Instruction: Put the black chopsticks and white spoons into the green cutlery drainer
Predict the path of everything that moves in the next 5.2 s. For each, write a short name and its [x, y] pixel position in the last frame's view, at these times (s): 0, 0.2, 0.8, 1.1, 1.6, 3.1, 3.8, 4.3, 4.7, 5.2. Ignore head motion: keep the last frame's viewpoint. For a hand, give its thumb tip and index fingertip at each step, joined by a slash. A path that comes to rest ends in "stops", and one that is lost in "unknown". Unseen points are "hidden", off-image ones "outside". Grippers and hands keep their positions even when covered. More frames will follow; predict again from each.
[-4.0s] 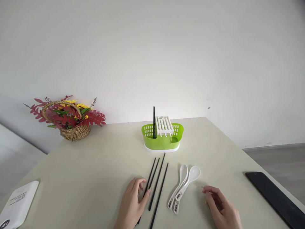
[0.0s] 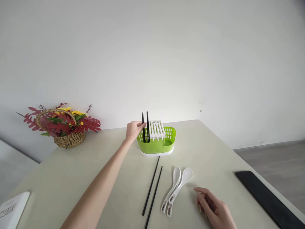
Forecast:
pair of black chopsticks: [153, 191] [153, 191] [153, 191] [152, 191] [139, 190] [142, 198] [109, 137] [138, 128] [140, 127] [144, 129]
left hand: [148, 123]/[146, 126] [147, 123]/[144, 125] [146, 175]/[145, 176] [154, 189]/[152, 184] [134, 191]/[141, 192] [147, 200]/[148, 199] [99, 133]/[100, 132] [139, 122]/[138, 123] [143, 122]/[141, 122] [139, 124]/[138, 125]

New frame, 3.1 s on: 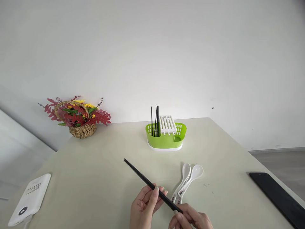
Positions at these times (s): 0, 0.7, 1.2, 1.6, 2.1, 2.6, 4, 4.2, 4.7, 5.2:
pair of black chopsticks: [153, 186] [123, 126] [147, 121] [150, 121] [153, 122] [153, 122] [153, 122] [153, 122] [153, 122] hidden
white soup spoon: [190, 180] [190, 180] [190, 180] [190, 180] [190, 180] [190, 180] [190, 180] [190, 180] [197, 170] [151, 124]
left hand: [159, 188]/[158, 188] [115, 121]/[115, 121] [149, 116]/[147, 116] [153, 115]/[150, 116] [148, 117]/[147, 119] [150, 171]/[142, 182] [152, 186]/[145, 197] [152, 186]/[145, 197] [152, 186]/[146, 198] [151, 188]/[145, 200]

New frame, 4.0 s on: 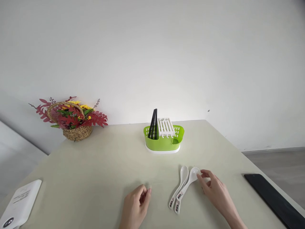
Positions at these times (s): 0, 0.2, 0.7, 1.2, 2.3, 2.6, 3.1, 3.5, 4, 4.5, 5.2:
white soup spoon: [188, 183] [188, 183] [196, 174] [150, 126] hidden hidden hidden [144, 131] stops
white soup spoon: [180, 199] [180, 199] [180, 199] [180, 199] [180, 199] [180, 199] [180, 199] [180, 199] [180, 199] [184, 195] [150, 125]
right hand: [198, 175]/[199, 174] [195, 171]/[196, 176] [205, 155]/[205, 162] [157, 118]/[157, 122] [142, 136]/[144, 131] [142, 137]/[143, 132] [141, 133]/[144, 129] [151, 127]/[149, 131] [187, 167]/[189, 166] [189, 177]/[194, 180] [164, 113]/[165, 116]

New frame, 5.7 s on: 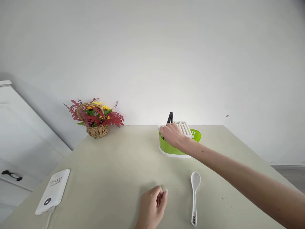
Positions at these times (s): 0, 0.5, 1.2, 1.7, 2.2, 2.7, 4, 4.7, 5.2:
white soup spoon: [194, 195] [194, 195] [194, 195] [194, 195] [185, 192] [172, 126] [167, 139] [213, 129] [213, 129]
left hand: [166, 192]/[159, 203] [167, 192]/[160, 204] [167, 192]/[160, 204] [167, 191]/[160, 203] [167, 191]/[161, 203] [166, 192]/[160, 204] [163, 126]/[161, 128] [154, 123]/[152, 125] [150, 150]/[148, 156]
right hand: [163, 139]/[163, 133] [158, 139]/[159, 133] [184, 156]/[184, 161] [199, 173]/[198, 171] [186, 169]/[189, 174] [181, 119]/[178, 119] [172, 154]/[164, 150] [190, 165]/[180, 161] [193, 158]/[188, 144]

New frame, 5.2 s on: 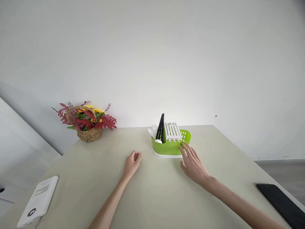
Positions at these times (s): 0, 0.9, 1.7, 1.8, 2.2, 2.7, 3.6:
green cutlery drainer: [171, 142] [176, 141] [203, 135] [205, 135] stops
left hand: [142, 153]/[140, 159] [144, 162]/[142, 168] [145, 162]/[142, 169] [144, 162]/[141, 169] [144, 163]/[141, 169] [146, 167]/[143, 173] [146, 167]/[144, 173]
right hand: [183, 159]/[179, 146] [186, 156]/[184, 144] [214, 147]/[214, 136] [215, 147]/[216, 136] [199, 161]/[204, 150] [187, 173]/[186, 162] [188, 173]/[186, 163]

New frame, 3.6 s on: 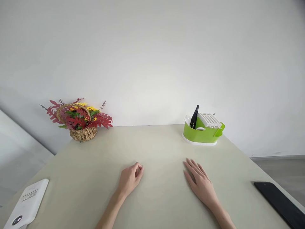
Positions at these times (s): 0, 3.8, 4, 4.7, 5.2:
right hand: [186, 172]/[184, 162] [302, 215]/[290, 190] [300, 215]/[288, 194] outside/[299, 195] [282, 209]/[296, 199]

